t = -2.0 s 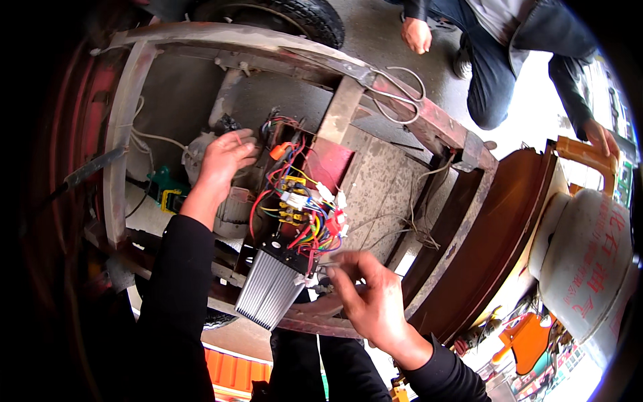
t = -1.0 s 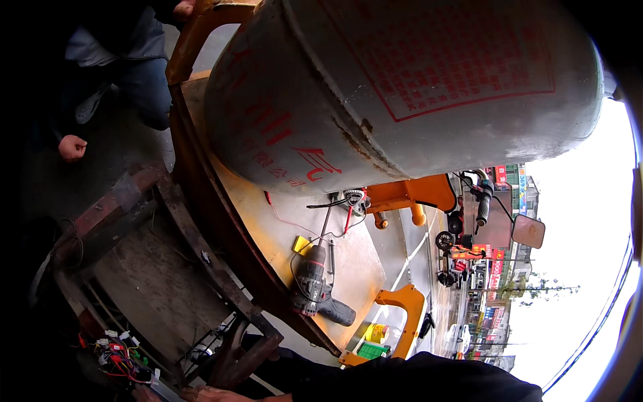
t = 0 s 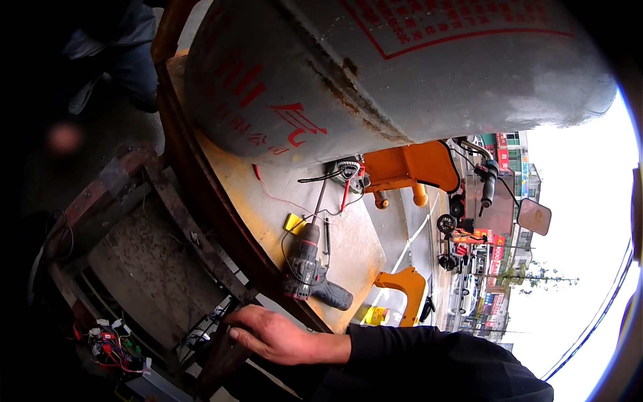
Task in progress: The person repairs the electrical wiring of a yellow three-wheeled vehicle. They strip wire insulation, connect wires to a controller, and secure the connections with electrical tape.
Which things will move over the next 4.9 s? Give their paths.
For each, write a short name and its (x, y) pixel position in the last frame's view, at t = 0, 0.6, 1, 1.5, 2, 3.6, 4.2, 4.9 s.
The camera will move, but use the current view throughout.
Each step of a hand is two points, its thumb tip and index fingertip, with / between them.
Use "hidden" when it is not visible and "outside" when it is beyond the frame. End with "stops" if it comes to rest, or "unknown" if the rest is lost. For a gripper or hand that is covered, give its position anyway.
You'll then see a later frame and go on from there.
left hand: outside/(144, 398) outside (185, 399)/(160, 393) (407, 391)/(390, 396) (456, 266)/(450, 264) (451, 204)/(454, 206) (448, 200)/(451, 201) (440, 263)/(436, 265)
right hand: (235, 334)/(229, 320) (262, 338)/(265, 332) (350, 310)/(338, 306) (448, 274)/(441, 272) (470, 224)/(464, 221) (438, 134)/(432, 127) (439, 138)/(438, 137) (517, 171)/(513, 172)

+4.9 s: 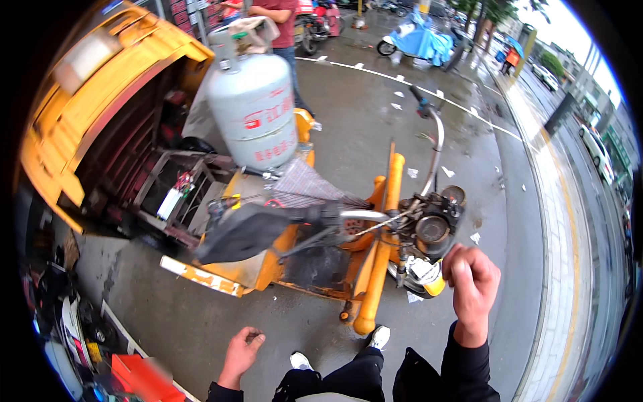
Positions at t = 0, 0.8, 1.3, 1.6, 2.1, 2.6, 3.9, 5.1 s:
left hand: (262, 338)/(259, 335) (104, 250)/(111, 244) (165, 180)/(166, 179) (168, 177)/(168, 176) (173, 179)/(174, 180) (186, 179)/(187, 181) (189, 180)/(191, 178) (181, 181)/(182, 178)
right hand: (450, 262)/(450, 273) (97, 245)/(97, 236) (177, 208)/(180, 209) (190, 204)/(190, 206) (183, 181)/(187, 182) (182, 181)/(187, 180) (191, 173)/(192, 172) (187, 182)/(188, 177)

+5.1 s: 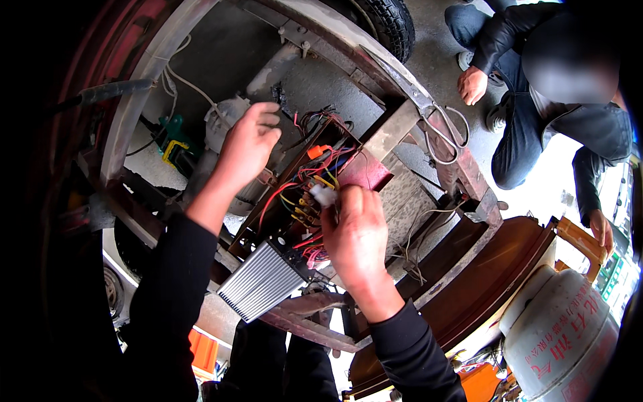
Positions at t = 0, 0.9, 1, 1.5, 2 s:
multicolored controller wire bundle with connectors: (320, 216) (335, 217) (335, 218) (333, 197) (349, 197)
left hand: (276, 131)/(277, 109) (277, 193)/(280, 183) (278, 191)/(280, 182) (334, 176)/(337, 168) (301, 123)/(305, 110)
right hand: (332, 204)/(346, 197) (356, 212)/(371, 200) (357, 224)/(368, 218) (315, 223)/(323, 212) (296, 187)/(300, 176)

